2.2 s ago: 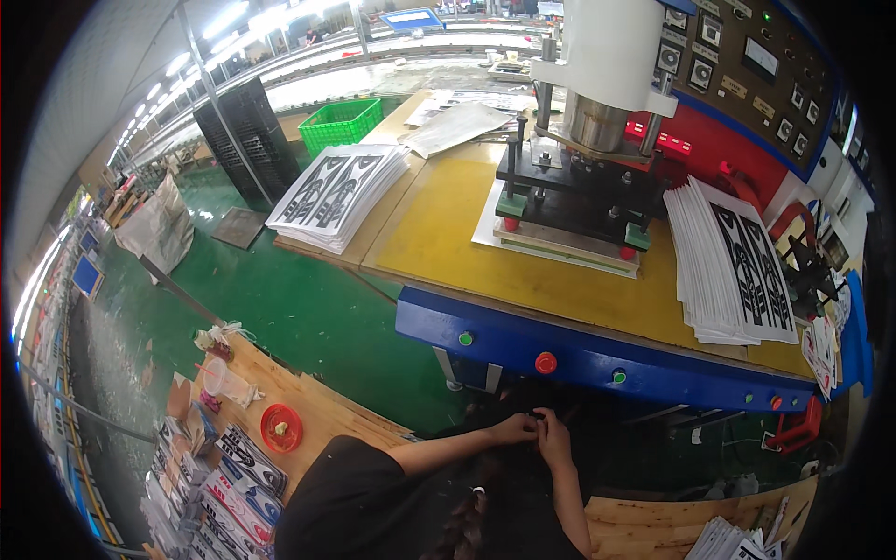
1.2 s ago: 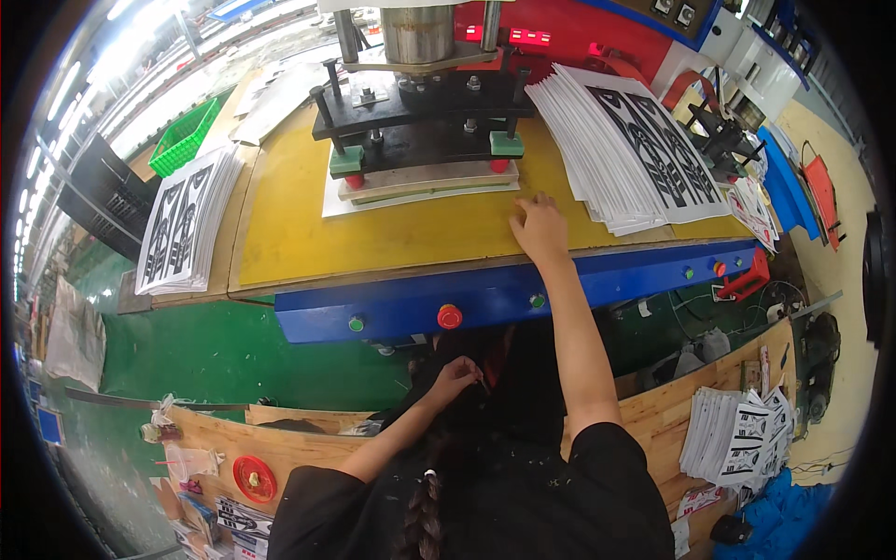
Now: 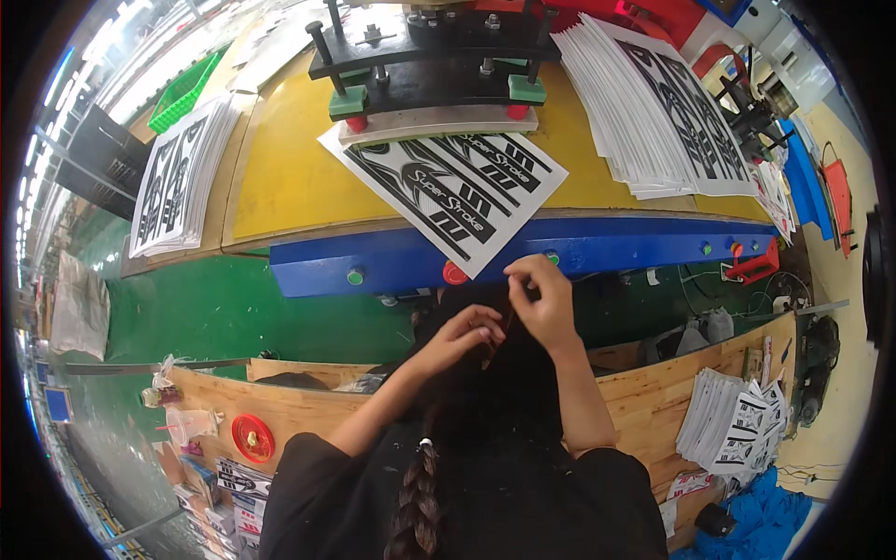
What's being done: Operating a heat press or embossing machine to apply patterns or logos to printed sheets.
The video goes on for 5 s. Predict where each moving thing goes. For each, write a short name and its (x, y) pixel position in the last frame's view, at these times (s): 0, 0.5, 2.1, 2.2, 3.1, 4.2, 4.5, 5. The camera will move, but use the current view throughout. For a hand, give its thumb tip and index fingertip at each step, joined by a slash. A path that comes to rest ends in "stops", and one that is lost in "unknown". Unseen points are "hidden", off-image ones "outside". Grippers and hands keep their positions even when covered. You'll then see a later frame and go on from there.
white sheet with black SuperStroke print: (445, 179) (430, 220) (169, 183) stops
white sheet with black SuperStroke print: (686, 112) (686, 112) (686, 112) (686, 112) (271, 259) (448, 179) (446, 186) (449, 197)
left hand: (484, 332)/(496, 317) (421, 314)/(440, 303) (144, 232)/(126, 241) (154, 231)/(136, 218) (278, 243)/(301, 219) (341, 209)/(342, 180) (336, 203)/(339, 171) (331, 202)/(337, 170)
right hand: (514, 278)/(513, 275) (436, 320)/(435, 325) (684, 201)/(696, 184) (688, 167)/(711, 148) (357, 279)/(327, 271) (554, 190)/(558, 170) (552, 183)/(553, 153) (557, 185)/(553, 149)

